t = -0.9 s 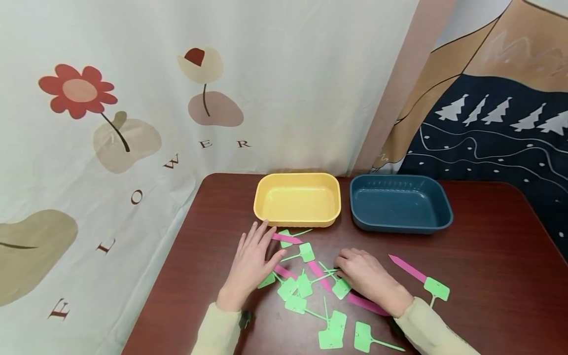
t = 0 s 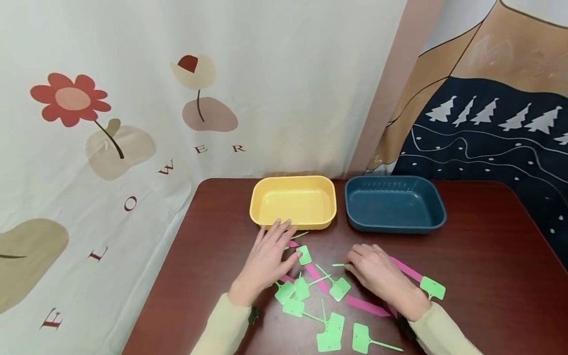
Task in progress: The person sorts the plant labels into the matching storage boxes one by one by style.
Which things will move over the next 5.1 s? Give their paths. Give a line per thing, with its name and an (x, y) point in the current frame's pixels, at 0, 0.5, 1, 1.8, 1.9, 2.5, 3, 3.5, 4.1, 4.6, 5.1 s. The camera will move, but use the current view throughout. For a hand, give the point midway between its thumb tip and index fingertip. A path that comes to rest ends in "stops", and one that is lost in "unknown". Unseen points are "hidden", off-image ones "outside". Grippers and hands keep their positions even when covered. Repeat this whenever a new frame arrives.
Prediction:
green T-shaped plant label: (342, 265) (381, 249) (389, 214) (373, 203) (373, 206) (390, 210) stops
green T-shaped plant label: (432, 289) (432, 289) (432, 289) (432, 289) (432, 289) (432, 289) (432, 289) (432, 289) (439, 286) (425, 287) (420, 281)
left hand: (291, 241) (339, 240) (353, 240) unknown
right hand: (339, 268) (377, 253) (384, 217) (369, 205) (368, 206) (372, 199) (394, 229) (412, 282) (410, 294) (409, 292) (409, 285)

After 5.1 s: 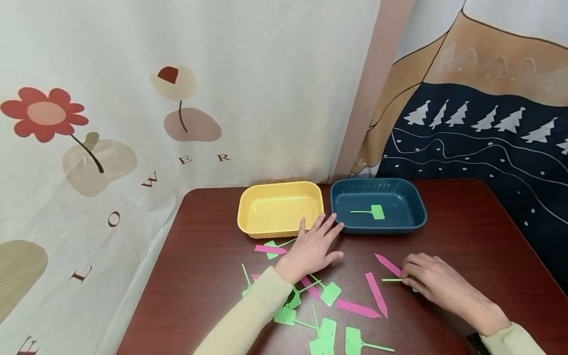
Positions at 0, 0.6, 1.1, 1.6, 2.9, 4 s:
green T-shaped plant label: (402, 280) (397, 248) (386, 224) (377, 212) stops
right hand: (396, 285) (384, 250) (374, 224) (368, 211) (373, 196) (387, 231)

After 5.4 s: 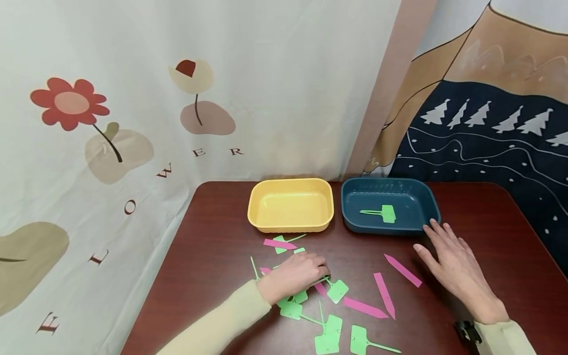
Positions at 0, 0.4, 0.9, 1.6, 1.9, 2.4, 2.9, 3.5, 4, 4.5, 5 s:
green T-shaped plant label: (336, 290) (337, 289) (338, 288) (341, 277) (347, 264) (372, 242) (387, 220) (391, 206) (390, 208) (387, 213) (385, 214)
left hand: (315, 277) (312, 273) (309, 271) (313, 263) (316, 254) (341, 237) (356, 217) (364, 204) (366, 205) (370, 206) (361, 208)

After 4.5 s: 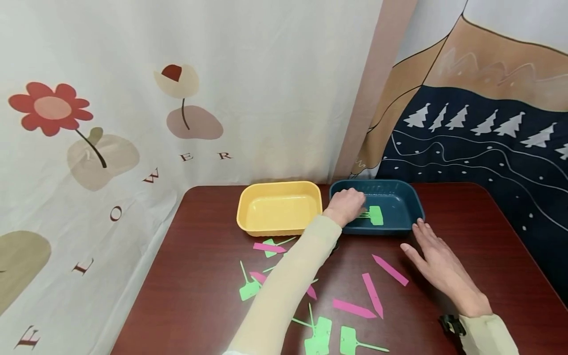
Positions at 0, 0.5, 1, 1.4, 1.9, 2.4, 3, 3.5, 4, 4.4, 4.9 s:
green T-shaped plant label: (248, 289) (248, 289) (248, 289) (248, 289) (248, 289) (248, 289) (232, 294) (232, 293) (233, 293) (235, 292) (239, 285)
left hand: (358, 207) (349, 210) (318, 223) (290, 231) (253, 246) (234, 268) (237, 275) (234, 278) (231, 277) (226, 275) (222, 275)

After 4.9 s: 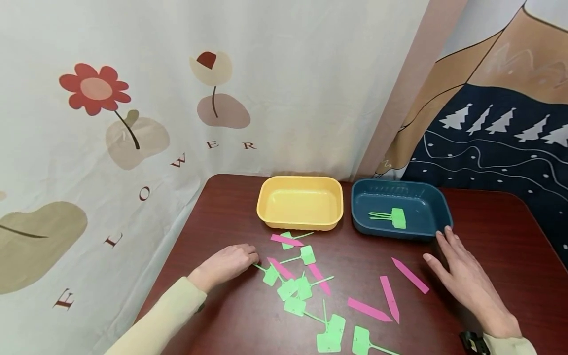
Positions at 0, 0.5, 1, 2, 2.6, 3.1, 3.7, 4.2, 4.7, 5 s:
green T-shaped plant label: (270, 274) (269, 271) (271, 259) (342, 230) (397, 216) (405, 212) (398, 218) stops
left hand: (240, 263) (238, 264) (238, 252) (308, 226) (363, 216) (376, 211) (373, 211) (365, 201) (304, 208) (273, 208)

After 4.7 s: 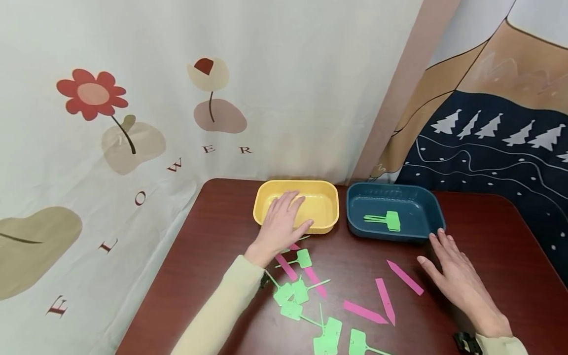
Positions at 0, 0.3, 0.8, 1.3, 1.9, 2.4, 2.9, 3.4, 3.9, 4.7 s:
pink pointed plant label: (406, 277) (406, 277) (406, 277) (406, 277) (406, 277) (404, 276) (403, 274) (403, 273) (400, 267) (342, 230)
left hand: (301, 210) (271, 211) (259, 212) unknown

